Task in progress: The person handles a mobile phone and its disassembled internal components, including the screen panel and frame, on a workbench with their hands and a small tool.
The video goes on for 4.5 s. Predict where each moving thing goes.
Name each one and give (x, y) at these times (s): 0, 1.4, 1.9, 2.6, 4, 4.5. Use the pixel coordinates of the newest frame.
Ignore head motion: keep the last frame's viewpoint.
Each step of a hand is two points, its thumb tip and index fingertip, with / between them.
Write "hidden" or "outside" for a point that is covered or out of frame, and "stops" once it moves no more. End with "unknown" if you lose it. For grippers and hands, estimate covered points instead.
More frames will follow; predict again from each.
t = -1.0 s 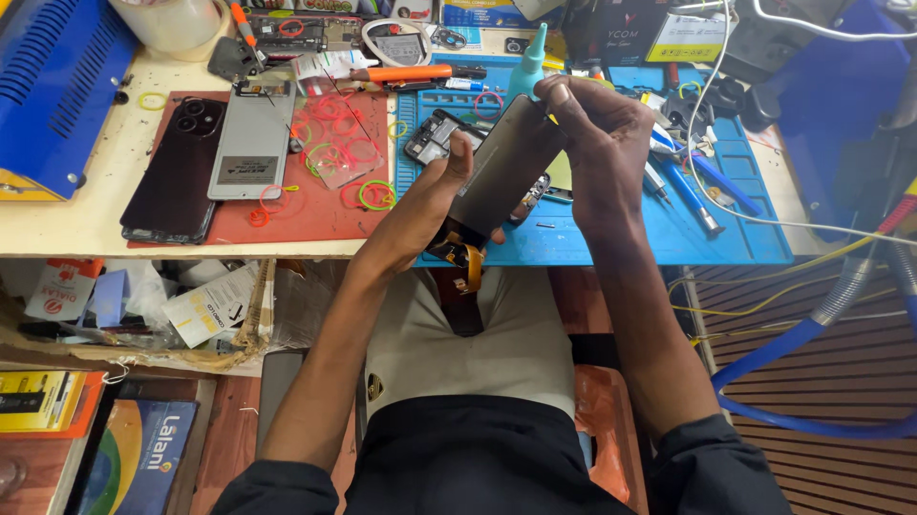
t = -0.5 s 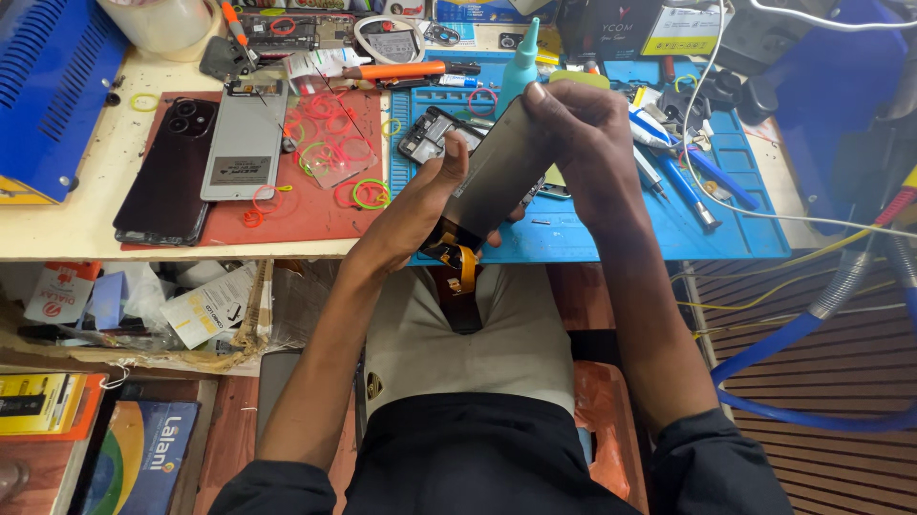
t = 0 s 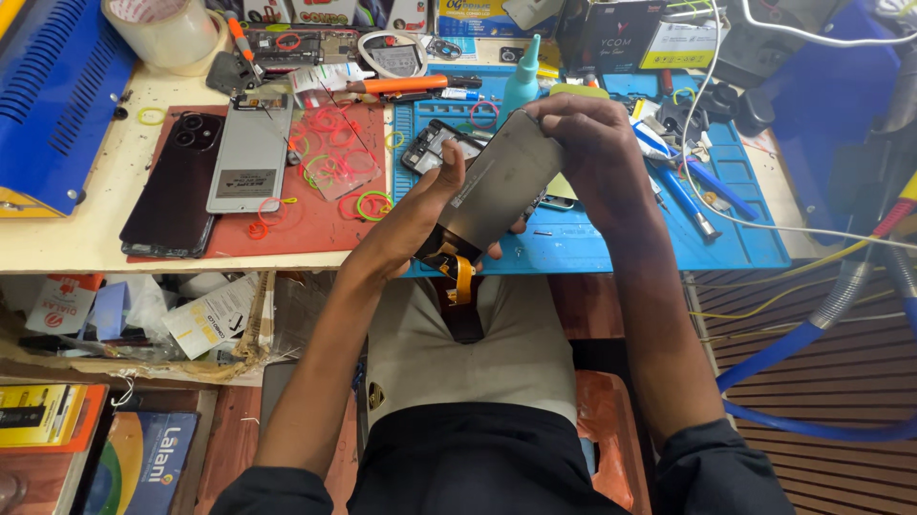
phone screen panel with orange flex cable: (499, 186) (448, 156) (461, 147) (455, 156) stops
left hand: (446, 143)/(516, 201) (413, 110)/(476, 117) (422, 102)/(487, 106) (416, 113)/(481, 115) stops
right hand: (554, 120)/(527, 116) (493, 117)/(492, 86) (500, 124)/(507, 88) (494, 136)/(505, 92) stops

